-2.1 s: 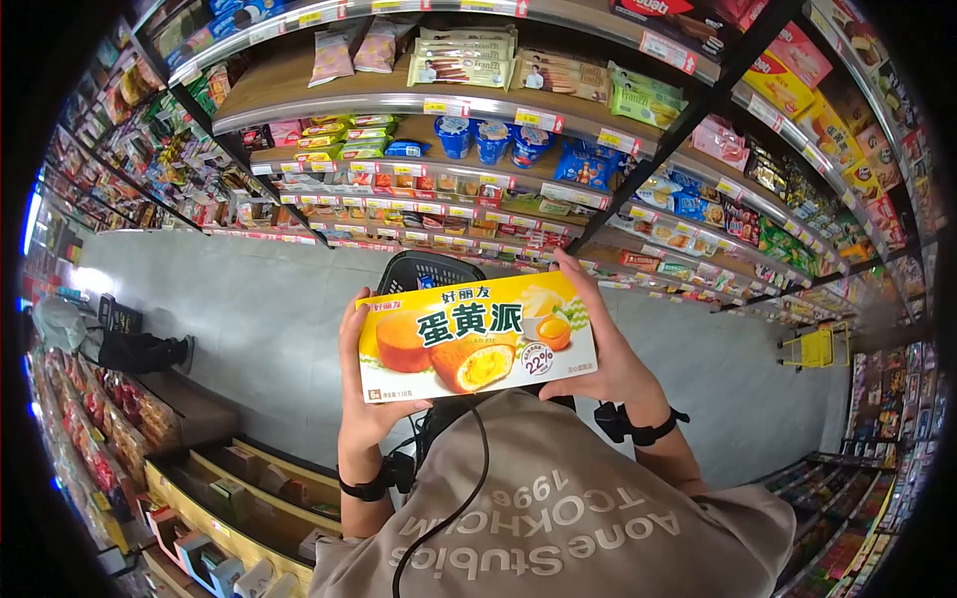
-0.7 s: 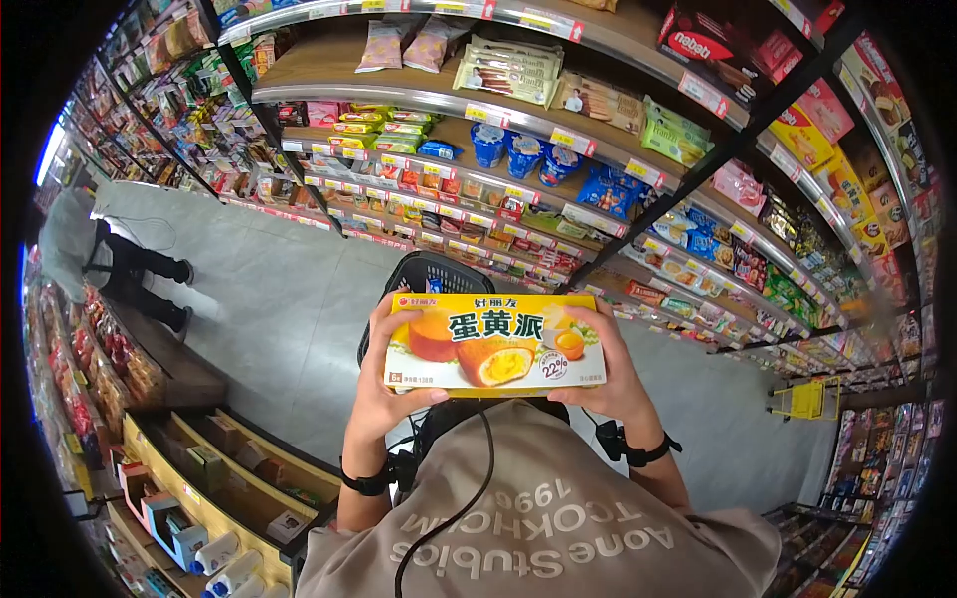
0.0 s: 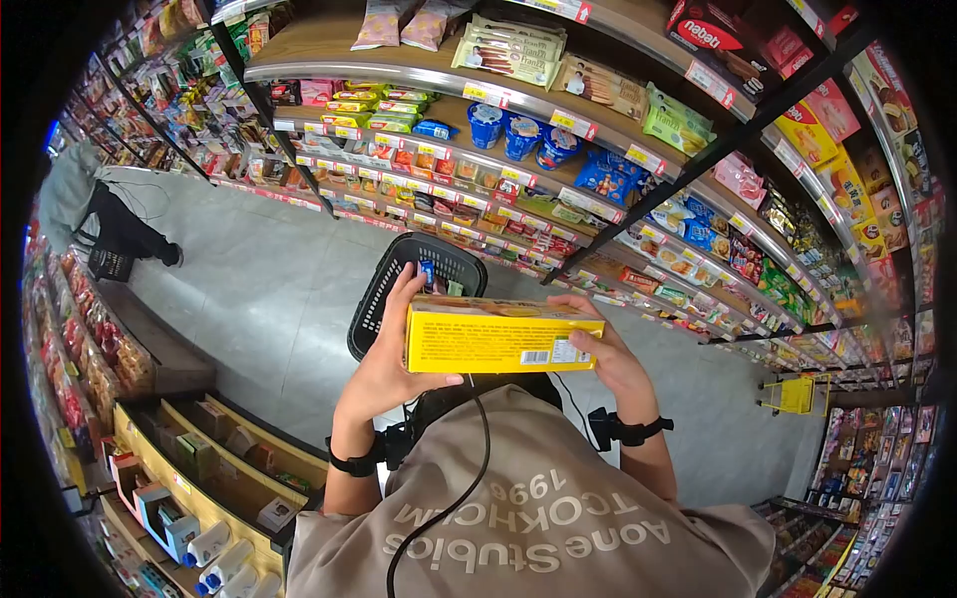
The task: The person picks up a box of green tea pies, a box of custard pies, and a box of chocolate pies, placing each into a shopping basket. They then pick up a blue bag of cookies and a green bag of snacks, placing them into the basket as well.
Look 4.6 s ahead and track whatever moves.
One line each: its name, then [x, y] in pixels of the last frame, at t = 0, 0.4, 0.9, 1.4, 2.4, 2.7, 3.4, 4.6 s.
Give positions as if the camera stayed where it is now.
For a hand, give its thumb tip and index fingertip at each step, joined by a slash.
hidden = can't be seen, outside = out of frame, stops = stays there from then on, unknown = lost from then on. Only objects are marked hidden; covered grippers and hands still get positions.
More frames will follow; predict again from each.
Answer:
yellow box of custard pies: [504, 336] [479, 328] [491, 337] [378, 305] [414, 331] [425, 324] [429, 343] [429, 343]
left hand: [461, 384]/[426, 279] [429, 354]/[398, 291] [431, 368]/[443, 312] [371, 316]/[368, 320] [429, 352]/[428, 356] [478, 340]/[477, 346] [657, 304]/[653, 299] [889, 224]/[891, 192]
right hand: [570, 340]/[558, 301] [547, 323]/[544, 289] [536, 313]/[535, 299] [561, 317]/[552, 315] [640, 374]/[631, 374] [617, 433]/[618, 433] [658, 431]/[653, 432] [690, 445]/[685, 443]

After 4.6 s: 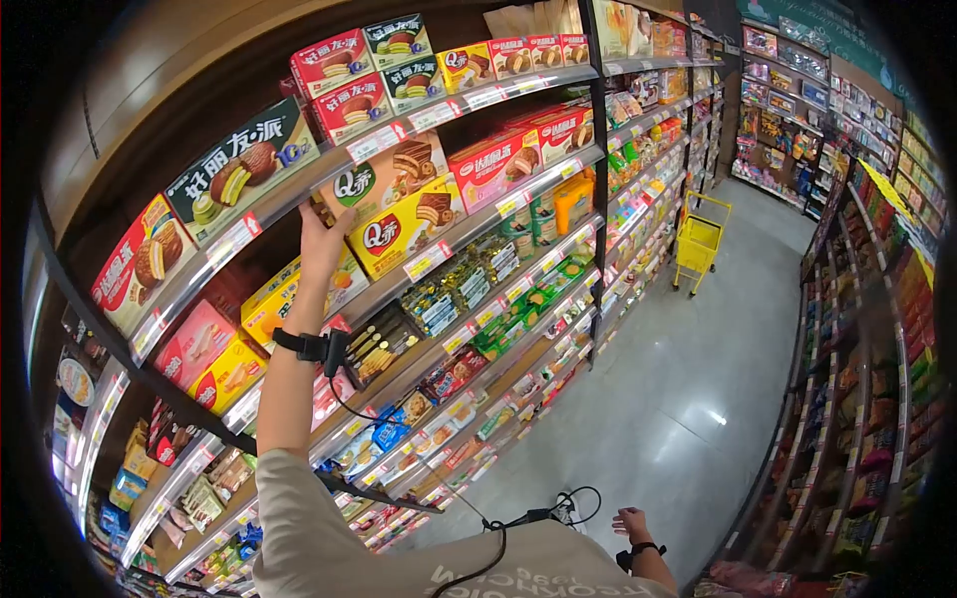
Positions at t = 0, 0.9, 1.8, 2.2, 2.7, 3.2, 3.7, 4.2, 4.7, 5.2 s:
orange box of chocolate pies: [381, 178] [392, 183] [457, 409] [568, 476] [583, 526] [517, 583] outside outside outside outside
left hand: [352, 209]/[317, 189] [377, 196]/[350, 191] [467, 455]/[425, 461] [578, 509]/[532, 506] [592, 560]/[554, 553] outside outside outside outside outside
right hand: [619, 512]/[618, 512] [651, 482]/[650, 485] [705, 476]/[703, 485] [661, 451]/[655, 447] [614, 507]/[591, 495] [551, 557]/[529, 532] outside/[498, 583] outside outside outside

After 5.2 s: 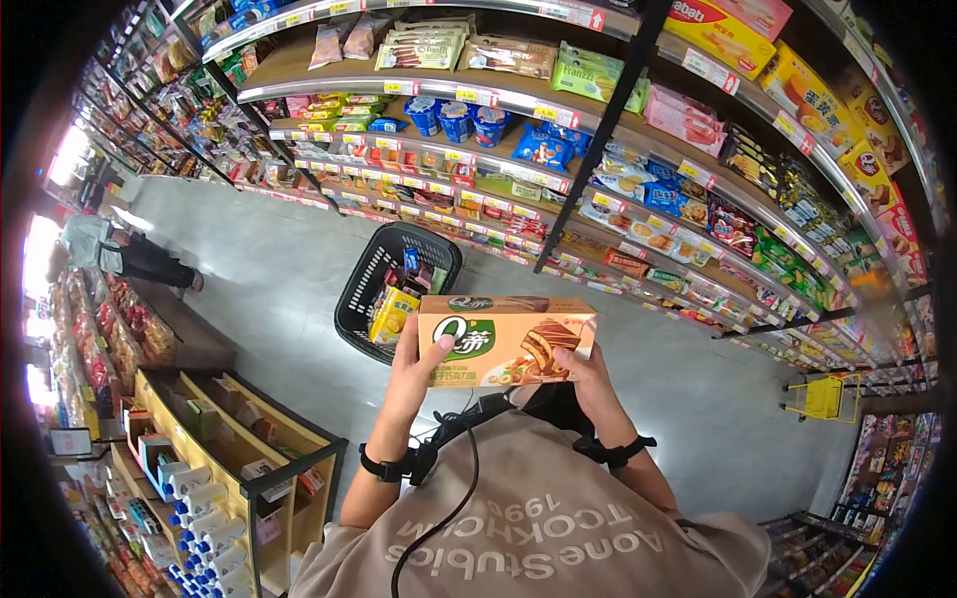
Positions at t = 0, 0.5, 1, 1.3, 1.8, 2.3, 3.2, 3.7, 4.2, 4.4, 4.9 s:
orange box of chocolate pies: [505, 341] [503, 281] [495, 255] [480, 220] [458, 196] [440, 203] [397, 190] [417, 192] stops
left hand: [450, 338]/[442, 310] [436, 281]/[421, 254] [432, 248]/[416, 221] [419, 213]/[407, 194] [401, 183]/[411, 161] [384, 196]/[403, 180] [336, 182]/[372, 162] [354, 176]/[394, 168] [368, 176]/[402, 172] [363, 177]/[397, 174] [359, 178]/[388, 179]
right hand: [558, 349]/[558, 325] [563, 278]/[556, 259] [551, 257]/[548, 232] [538, 226]/[542, 199] [487, 217]/[506, 200] [459, 218]/[485, 199] [449, 191]/[456, 182] [465, 200]/[473, 192] [468, 206]/[478, 198] [467, 204]/[478, 198] [465, 195]/[472, 195]

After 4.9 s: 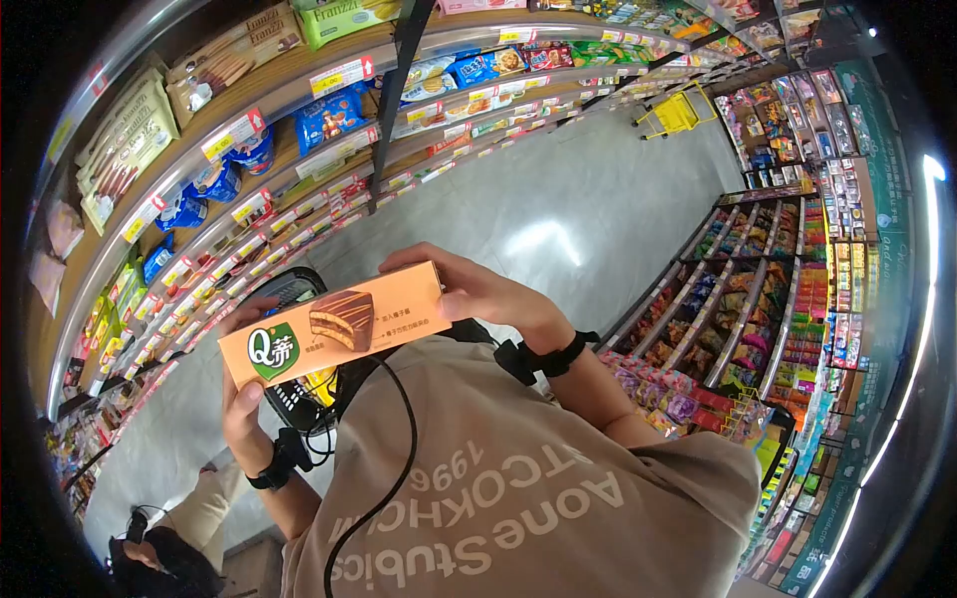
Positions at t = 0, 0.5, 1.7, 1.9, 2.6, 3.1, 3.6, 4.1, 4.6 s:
orange box of chocolate pies: [335, 326] [335, 323] [351, 323] [352, 321] [316, 294] [280, 357] [285, 348] stops
left hand: [252, 388]/[252, 333] [256, 387]/[254, 306] [251, 398]/[248, 321] [250, 394]/[249, 317] [246, 339]/[235, 306] [259, 370]/[263, 372] [272, 383]/[275, 385] [315, 435]/[318, 434] [315, 480]/[316, 475]
right hand: [441, 308]/[386, 271] [433, 307]/[391, 266] [423, 302]/[375, 275] [425, 298]/[377, 271] [366, 254]/[358, 229] [332, 277]/[327, 277] [327, 290]/[323, 291] [363, 339]/[358, 341] [375, 377]/[372, 378]

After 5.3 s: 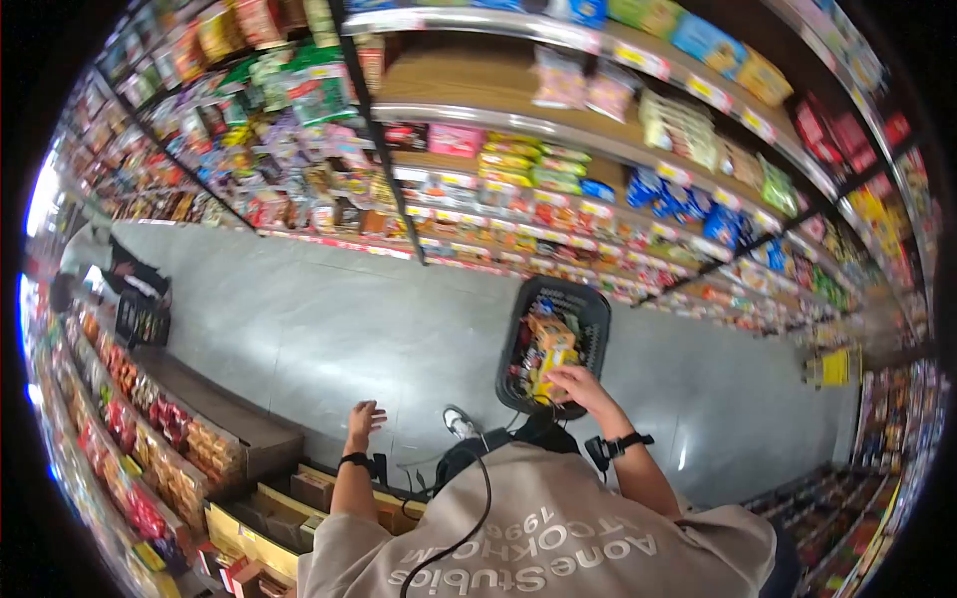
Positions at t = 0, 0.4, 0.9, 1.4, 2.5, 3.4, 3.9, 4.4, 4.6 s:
left hand: [373, 402]/[375, 401] [346, 423]/[352, 424] [281, 311]/[285, 313] [271, 209]/[276, 212] [311, 135]/[318, 137] [371, 188]/[378, 191] [395, 251]/[404, 254] [504, 320]/[508, 321] [598, 393]/[599, 391]
right hand: [550, 373]/[544, 378] [464, 329]/[462, 335] [395, 215]/[394, 223] [360, 115]/[363, 119] [410, 108]/[415, 107] [512, 422]/[508, 429] [530, 399]/[529, 401] [554, 498]/[551, 499] [575, 519]/[570, 519]

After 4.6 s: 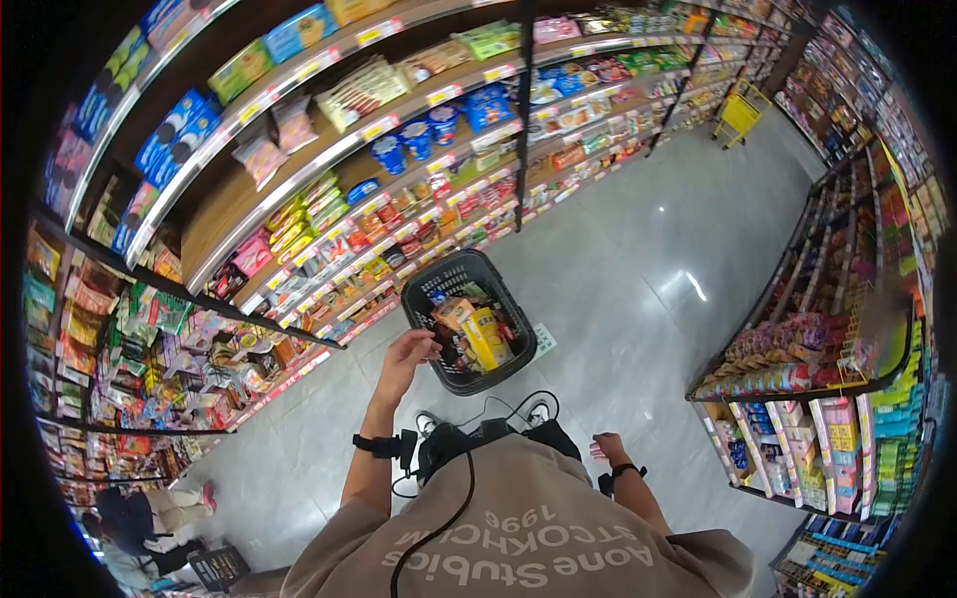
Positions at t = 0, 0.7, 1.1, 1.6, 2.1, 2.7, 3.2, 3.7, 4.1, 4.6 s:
blue bag of cookies: [487, 106] [487, 106] [487, 106] [487, 106] [487, 106] [490, 131] [499, 109] [493, 142] [540, 165] [546, 180]
left hand: [423, 340]/[431, 336] [515, 263]/[522, 264] [505, 231]/[511, 232] [485, 174]/[491, 176] [484, 129]/[486, 131] [476, 130]/[469, 129] [500, 111]/[486, 114] [497, 148]/[481, 152] [530, 164]/[523, 169] [540, 177]/[529, 177]
right hand: [592, 436]/[591, 439] [619, 469]/[619, 467] [648, 397]/[645, 400] [643, 265]/[641, 269] [667, 301]/[667, 308] [635, 178]/[634, 183] [642, 200]/[643, 206] [620, 227]/[622, 233] [578, 150]/[568, 155] [561, 162]/[555, 164]

